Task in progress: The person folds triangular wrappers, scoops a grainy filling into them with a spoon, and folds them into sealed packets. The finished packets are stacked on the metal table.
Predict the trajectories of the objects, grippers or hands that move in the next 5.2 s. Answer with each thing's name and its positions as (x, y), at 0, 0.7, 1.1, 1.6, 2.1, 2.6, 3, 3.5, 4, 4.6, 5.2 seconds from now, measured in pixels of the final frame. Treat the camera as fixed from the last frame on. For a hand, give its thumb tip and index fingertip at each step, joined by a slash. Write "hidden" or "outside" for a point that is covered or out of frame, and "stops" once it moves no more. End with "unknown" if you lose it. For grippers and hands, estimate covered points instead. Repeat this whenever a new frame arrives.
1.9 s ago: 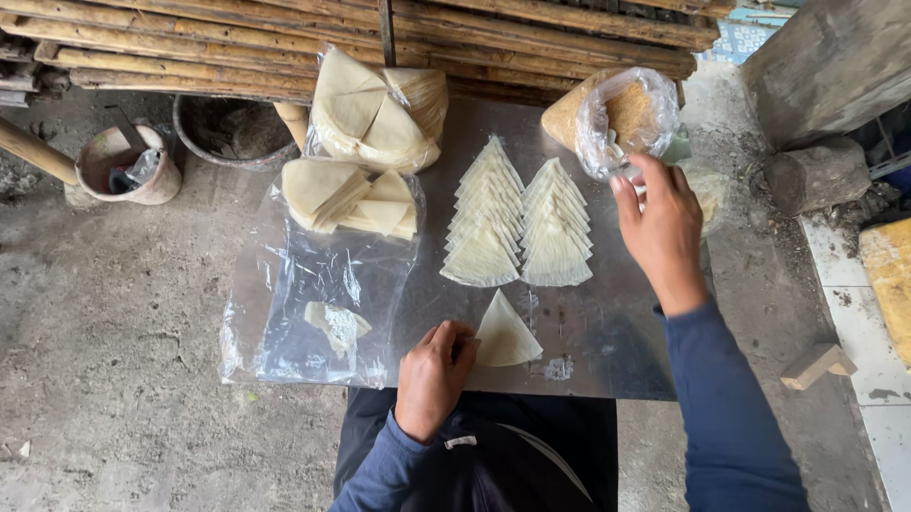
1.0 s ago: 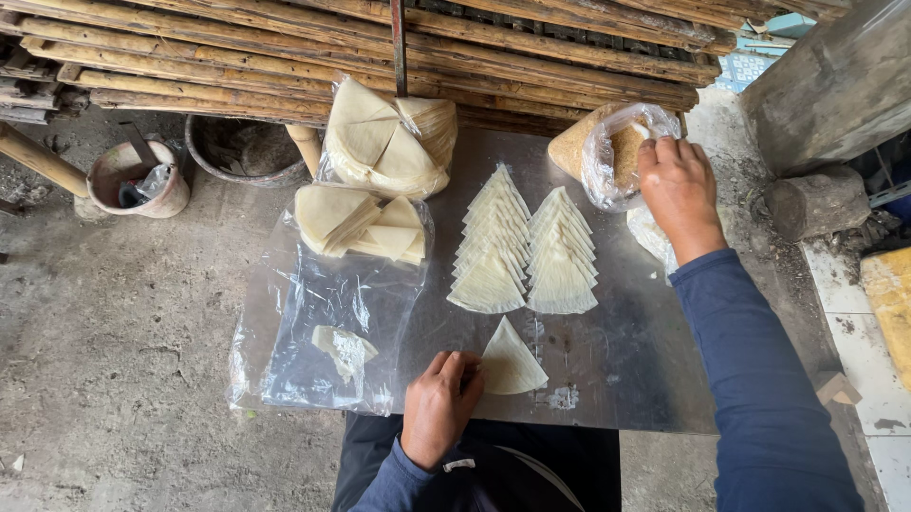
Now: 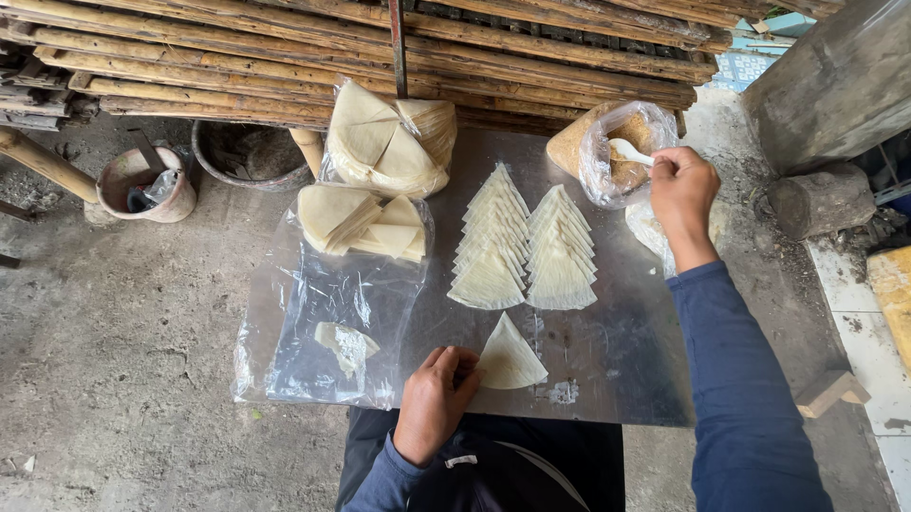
white plastic spoon: (632, 154) (573, 307) (520, 361) (518, 365) (520, 362) (540, 348) (653, 151) (631, 152) (675, 159) (540, 351) (528, 363)
right hand: (661, 163)/(653, 159) (610, 322)/(603, 311) (565, 377)/(559, 363) (561, 394)/(554, 380) (564, 390)/(557, 375) (581, 374)/(580, 364) (689, 173)/(680, 167) (652, 157)/(650, 154) (713, 174)/(707, 168) (587, 359)/(580, 351) (572, 380)/(566, 371)

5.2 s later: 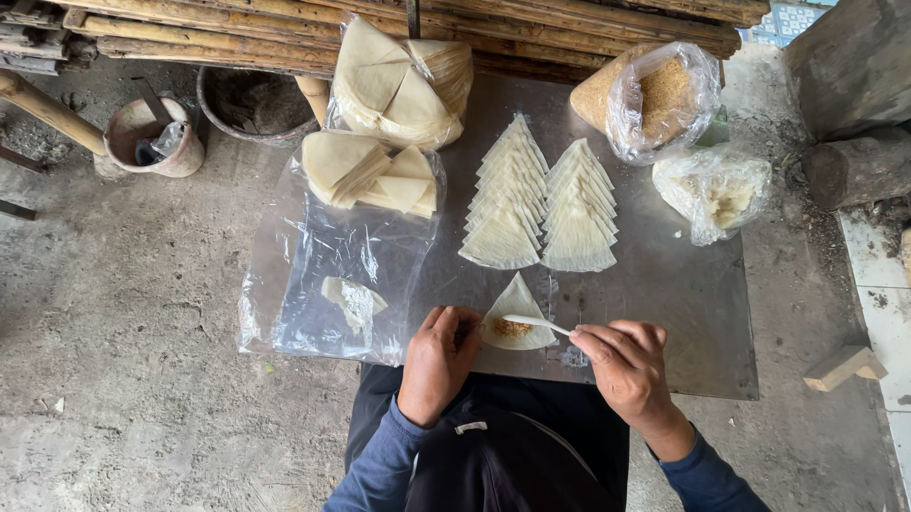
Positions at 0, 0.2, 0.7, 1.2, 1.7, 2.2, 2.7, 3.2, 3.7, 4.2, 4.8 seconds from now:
white plastic spoon: (537, 323) (543, 316) (700, 142) (644, 127) stops
left hand: (476, 332)/(474, 318) (475, 330)/(473, 318) (480, 331)/(479, 320) (486, 326)/(487, 312) (496, 335)/(501, 313) (501, 340)/(504, 324) (505, 342)/(507, 324) (501, 343)/(507, 323) (510, 351)/(508, 323) (508, 344)/(510, 319) (510, 354)/(509, 326)
right hand: (580, 343)/(574, 333) (587, 334)/(584, 325) (746, 175)/(740, 171) (646, 186)/(646, 162) (553, 348)/(553, 330) (548, 344)/(545, 329) (530, 336)/(530, 320) (531, 348)/(522, 328) (528, 351)/(521, 332) (528, 356)/(520, 333) (531, 343)/(525, 327)

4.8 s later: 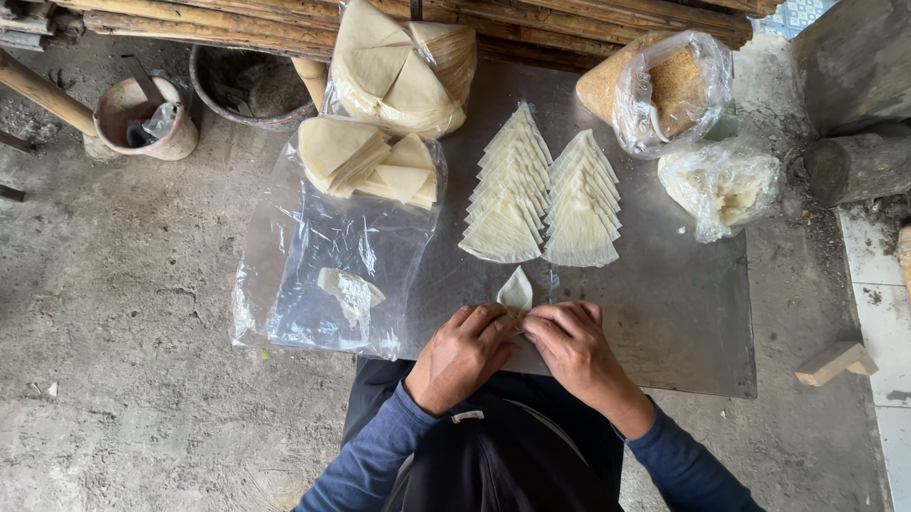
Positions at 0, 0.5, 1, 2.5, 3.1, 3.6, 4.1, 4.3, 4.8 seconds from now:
left hand: (509, 348)/(508, 320) (503, 329)/(506, 313) (506, 321)/(499, 310) (503, 322)/(498, 315) (506, 316)/(496, 305) (501, 314)/(495, 307) (503, 309)/(493, 303) (502, 305)/(499, 300) (505, 298)/(497, 291)
right hand: (531, 337)/(524, 321) (533, 329)/(522, 316) (530, 325)/(522, 315) (521, 331)/(517, 315) (515, 325)/(515, 312) (513, 322)/(513, 308) (516, 317)/(518, 307) (518, 315)/(519, 304) (520, 308)/(518, 294)

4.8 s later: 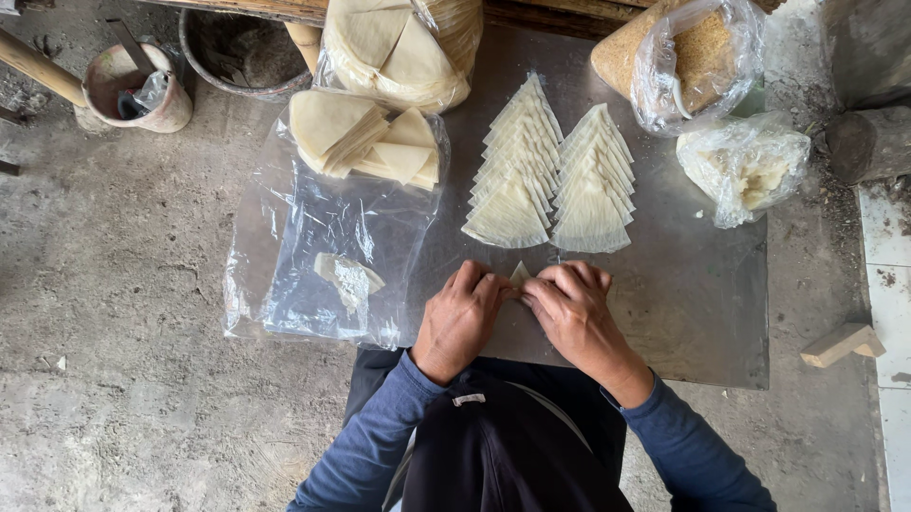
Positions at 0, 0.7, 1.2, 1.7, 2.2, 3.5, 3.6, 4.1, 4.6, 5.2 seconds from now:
triangular pastry wrapper: (520, 280) (519, 278) (515, 278) (509, 288) (505, 300) (513, 371) hidden hidden hidden hidden
plastic bag of brown grainy filling: (679, 63) (679, 63) (679, 63) (679, 63) (679, 63) (679, 63) (679, 63) (679, 63) (676, 79) (652, 71)
left hand: (511, 293)/(502, 285) (506, 292)/(505, 278) (493, 294)/(506, 267) (490, 303)/(499, 267) (481, 303)/(487, 273) (483, 304)/(478, 277) (489, 308)/(484, 281) (504, 306)/(505, 276) (625, 71)/(614, 77) (633, 35)/(615, 69)
right hand: (525, 302)/(524, 288) (528, 291)/(525, 273) (525, 290)/(524, 272) (510, 311)/(521, 271) (501, 349)/(524, 293) (528, 381)/(528, 368) (515, 356)/(517, 343) (606, 404)/(585, 380) (760, 23)/(755, 57) (686, 34)/(681, 62)

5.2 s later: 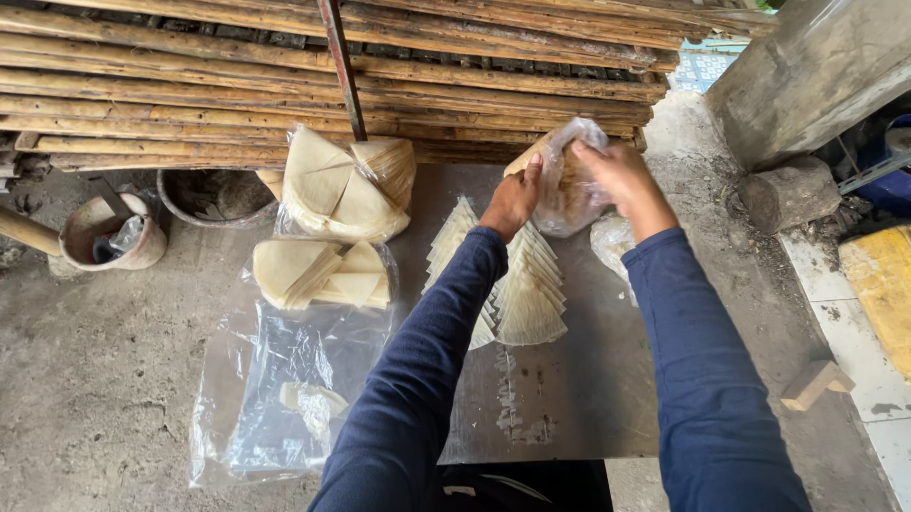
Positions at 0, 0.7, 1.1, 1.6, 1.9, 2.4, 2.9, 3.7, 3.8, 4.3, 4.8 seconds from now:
white plastic spoon: hidden hidden hidden (576, 208) (573, 209) (584, 190) (584, 193) (586, 206) stops
triangular pastry wrapper: hidden hidden hidden hidden hidden hidden (444, 337) (444, 337) (444, 329) (494, 271) (486, 314)
plastic bag of brown grainy filling: (561, 176) (573, 171) (578, 167) (577, 175) (572, 181) (571, 191) stops
left hand: (536, 154)/(533, 176) (546, 183)/(535, 192) (552, 182)/(555, 189) (543, 193)/(546, 200) (541, 198)/(542, 204) (517, 265)/(522, 251) (411, 382)/(404, 363) (423, 343)/(411, 340) (425, 342)/(415, 339) (436, 348)/(428, 331) (434, 375)/(429, 357)
right hand: (578, 149)/(584, 165) (636, 137)/(629, 138) (638, 123)/(632, 116) (590, 223)/(582, 209) (584, 223)/(585, 201) (597, 185)/(597, 185) (598, 189)/(598, 187) (467, 366)/(464, 333) (450, 371)/(450, 333) (508, 255)/(506, 255) (509, 332)/(505, 322)

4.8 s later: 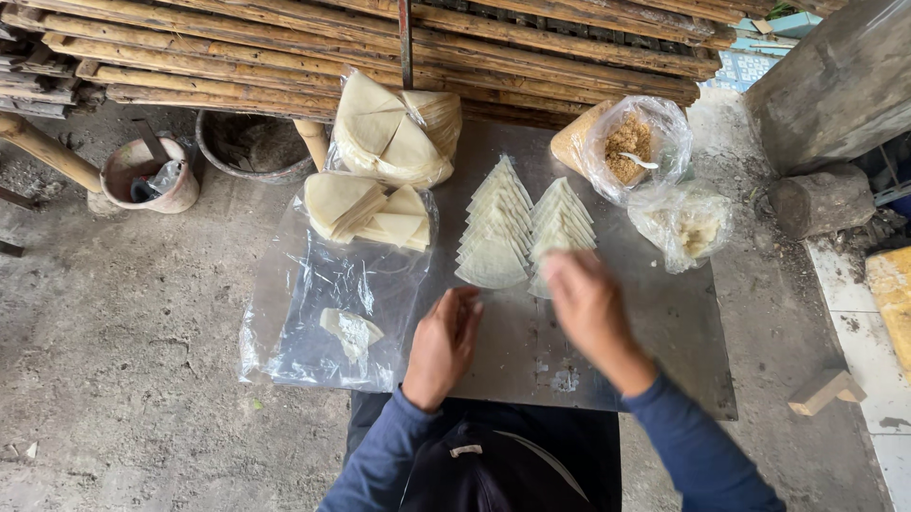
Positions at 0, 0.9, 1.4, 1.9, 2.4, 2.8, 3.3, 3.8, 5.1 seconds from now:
white plastic spoon: (639, 161) (644, 163) (658, 163) (644, 189) (644, 184) (644, 179) (657, 186) (542, 321) (529, 358)
triangular pastry wrapper: (531, 257) (512, 336) (509, 334) (511, 333) (513, 334) (514, 334) (513, 332) stops
left hand: (477, 310)/(472, 294) (484, 339)/(474, 328) (483, 337)/(473, 326) (484, 340)/(476, 331) (486, 342)/(476, 333) (487, 342)/(477, 333) (483, 342)/(475, 333) (479, 339)/(470, 328) (477, 337)/(470, 327)
right hand: (553, 275)/(550, 265) (652, 172)/(656, 154) (683, 163)/(678, 150) (667, 179)/(668, 180) (667, 183)/(671, 181) (666, 182)/(669, 180) (691, 204)/(693, 199) (583, 330)/(580, 319) (567, 380)/(564, 372)

